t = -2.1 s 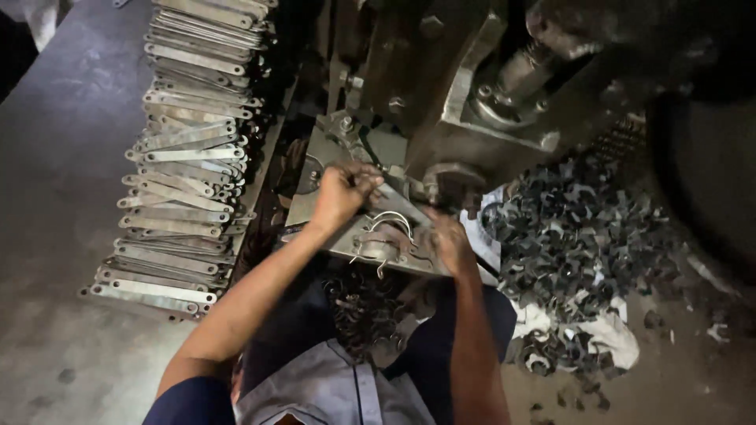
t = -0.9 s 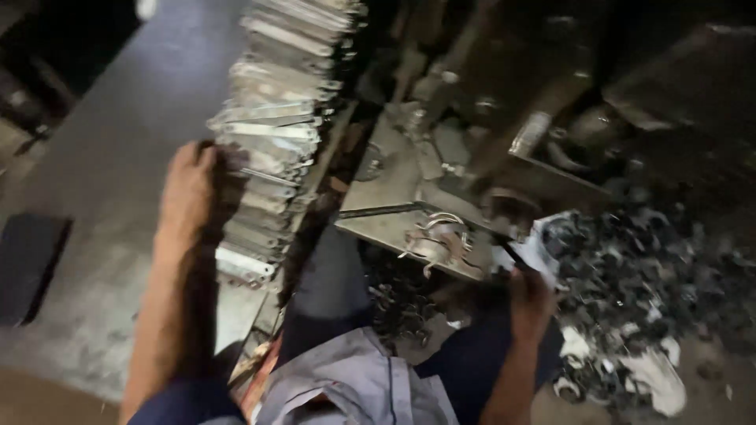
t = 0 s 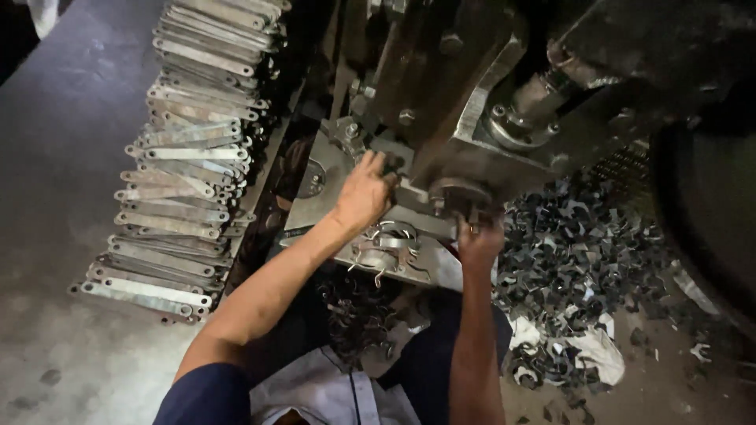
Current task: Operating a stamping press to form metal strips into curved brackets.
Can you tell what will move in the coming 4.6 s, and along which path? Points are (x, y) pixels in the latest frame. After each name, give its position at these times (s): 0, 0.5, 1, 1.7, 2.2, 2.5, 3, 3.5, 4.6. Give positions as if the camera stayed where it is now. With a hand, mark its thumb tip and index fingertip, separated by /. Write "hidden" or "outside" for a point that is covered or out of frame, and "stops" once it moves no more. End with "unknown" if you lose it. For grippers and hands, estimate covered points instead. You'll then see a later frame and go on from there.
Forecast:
metal strip with end holes: hidden hidden (179, 224) (422, 200) hidden hidden hidden hidden hidden
metal strip with end holes: hidden hidden hidden hidden hidden (166, 205) (188, 184) (408, 208) hidden
left hand: (388, 186)/(398, 175) (262, 211)/(271, 193) (138, 231)/(140, 210) (387, 191)/(394, 178) (344, 213)/(356, 193) (144, 211)/(145, 189) (161, 195)/(169, 173) (384, 186)/(390, 180) (136, 227)/(134, 207)
right hand: (464, 215)/(481, 206) (489, 267)/(491, 259) (449, 269)/(451, 265) (454, 222)/(454, 218) (483, 232)/(487, 225) (459, 268)/(460, 263) (438, 267)/(440, 260) (445, 229)/(433, 230) (466, 274)/(469, 266)

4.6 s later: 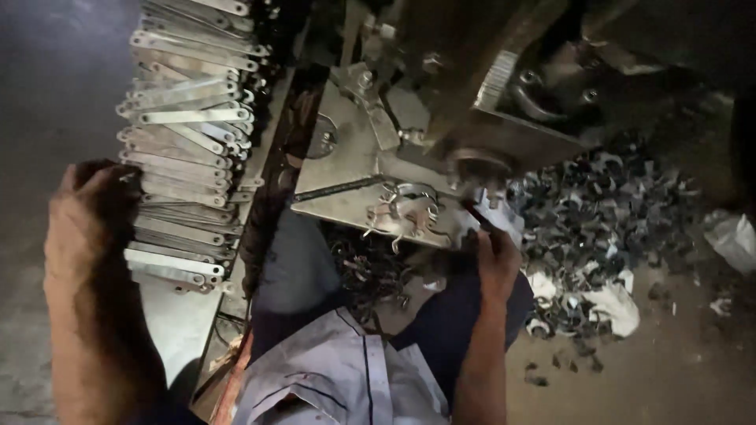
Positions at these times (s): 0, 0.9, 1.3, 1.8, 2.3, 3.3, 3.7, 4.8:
metal strip with end holes: (171, 188) (279, 172) (448, 161) hidden hidden hidden hidden hidden
metal strip with end holes: hidden hidden hidden hidden hidden (182, 175) (189, 190) (315, 224)
left hand: (133, 191)/(128, 170) (265, 157)/(273, 142) (400, 136)/(408, 131) (388, 154)/(399, 134) (144, 182)/(140, 155) (122, 192)/(135, 183) (158, 203)/(143, 198) (285, 207)/(297, 190)
right hand: (485, 232)/(488, 224) (428, 174)/(442, 168) (476, 185)/(469, 186) (487, 177)/(517, 168) (478, 224)/(480, 215) (430, 164)/(435, 154) (389, 214)/(407, 178) (403, 248)/(401, 230)

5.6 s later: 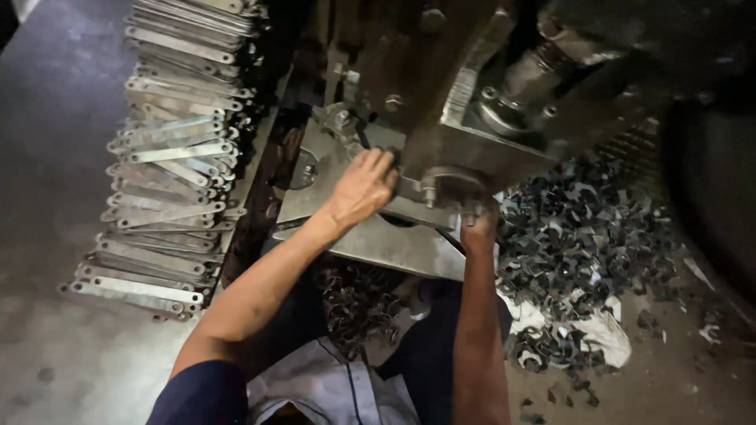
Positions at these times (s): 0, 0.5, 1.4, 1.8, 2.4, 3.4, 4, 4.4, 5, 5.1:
metal strip with end holes: hidden hidden (204, 202) (409, 198) hidden hidden hidden hidden hidden hidden
metal strip with end holes: hidden hidden hidden hidden hidden (208, 190) (427, 194) hidden hidden hidden
metal strip with end holes: hidden hidden hidden hidden hidden hidden (171, 144) (171, 144) (182, 145) (187, 141)
left hand: (383, 185)/(384, 172) (330, 204)/(338, 184) (182, 217)/(191, 191) (384, 179)/(387, 170) (357, 194)/(369, 175) (191, 175)/(200, 165) (389, 179)/(393, 169) (362, 190)/(370, 176) (129, 158)/(130, 150) (132, 152)/(135, 144)
right hand: (461, 201)/(478, 192) (487, 228)/(494, 218) (430, 261)/(434, 251) (438, 221)/(429, 215) (490, 230)/(488, 218) (435, 266)/(437, 259) (452, 219)/(447, 213) (466, 211)/(478, 202) (450, 260)/(453, 254) (451, 260)/(455, 255)

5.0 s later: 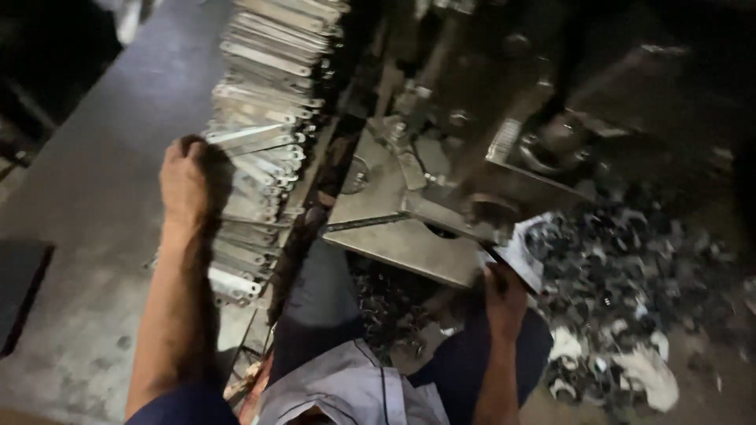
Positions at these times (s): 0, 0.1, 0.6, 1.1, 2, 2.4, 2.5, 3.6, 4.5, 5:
metal strip with end holes: (246, 143) (251, 140) (262, 154) (448, 206) hidden hidden hidden hidden hidden hidden
metal strip with end holes: hidden hidden hidden (229, 135) (230, 140) (267, 139) (286, 146) hidden hidden hidden
metal strip with end holes: hidden hidden hidden hidden hidden hidden hidden (243, 143) (407, 215) (466, 203)
left hand: (198, 152)/(200, 145) (202, 147)/(205, 140) (220, 162)/(227, 150) (423, 184)/(428, 178) (219, 172)/(213, 150) (237, 149)/(245, 131) (269, 157)/(281, 132) (291, 189)/(299, 161) (384, 187)/(390, 182) (431, 191)/(436, 181)
right hand: (489, 271)/(493, 265) (490, 271)/(494, 266) (483, 262)/(488, 253) (480, 231)/(466, 225) (498, 272)/(502, 268) (470, 269)/(472, 263) (464, 257)/(471, 246) (515, 267)/(518, 260) (451, 223)/(469, 203) (504, 219)/(524, 210)

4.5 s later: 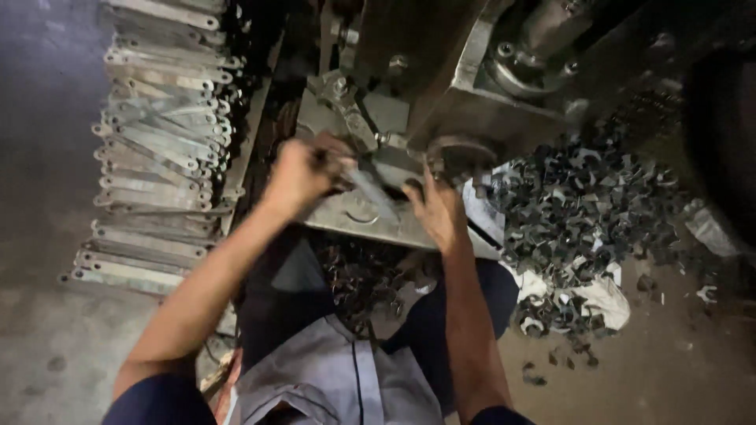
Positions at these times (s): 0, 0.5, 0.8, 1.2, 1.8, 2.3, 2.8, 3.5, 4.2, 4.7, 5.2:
metal strip with end holes: (367, 189) (427, 168) hidden hidden hidden hidden hidden hidden hidden hidden hidden
metal strip with end holes: hidden hidden (169, 117) (166, 122) (219, 158) (426, 158) hidden hidden hidden hidden hidden
metal strip with end holes: hidden hidden hidden hidden hidden hidden hidden (172, 139) (432, 161) hidden hidden
left hand: (340, 161)/(345, 155) (390, 160)/(394, 149) (354, 173)/(367, 146) (135, 137)/(127, 121) (209, 147)/(215, 131) (388, 143)/(392, 134) (323, 177)/(338, 154) (116, 155)/(114, 150) (391, 145)/(399, 135) (345, 180)/(358, 154) (135, 151)/(130, 138)
right hand: (413, 190)/(429, 168) (465, 181)/(483, 170) (486, 197)/(495, 188) (454, 241)/(457, 236) (430, 209)/(440, 191) (464, 183)/(462, 176) (500, 199)/(510, 186) (463, 236)/(463, 232) (457, 184)/(454, 194) (494, 189)/(492, 187) (458, 231)/(462, 230)

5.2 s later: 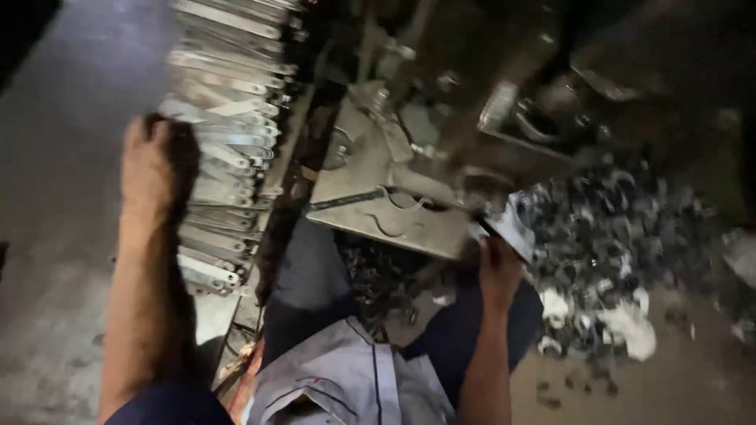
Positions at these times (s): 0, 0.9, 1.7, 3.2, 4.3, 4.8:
metal strip with end holes: (213, 128) (463, 169) hidden hidden hidden hidden
metal strip with end holes: hidden hidden hidden (211, 98) (221, 106) (380, 184)
left hand: (180, 145)/(177, 132) (417, 152)/(431, 140) (248, 149)/(258, 125) (420, 150)/(432, 138) (157, 122)/(152, 114) (366, 155)/(371, 145)
right hand: (484, 243)/(488, 243) (492, 197)/(485, 194) (508, 241)/(508, 236) (502, 184)/(504, 182) (486, 239)/(487, 238) (440, 182)/(461, 163)

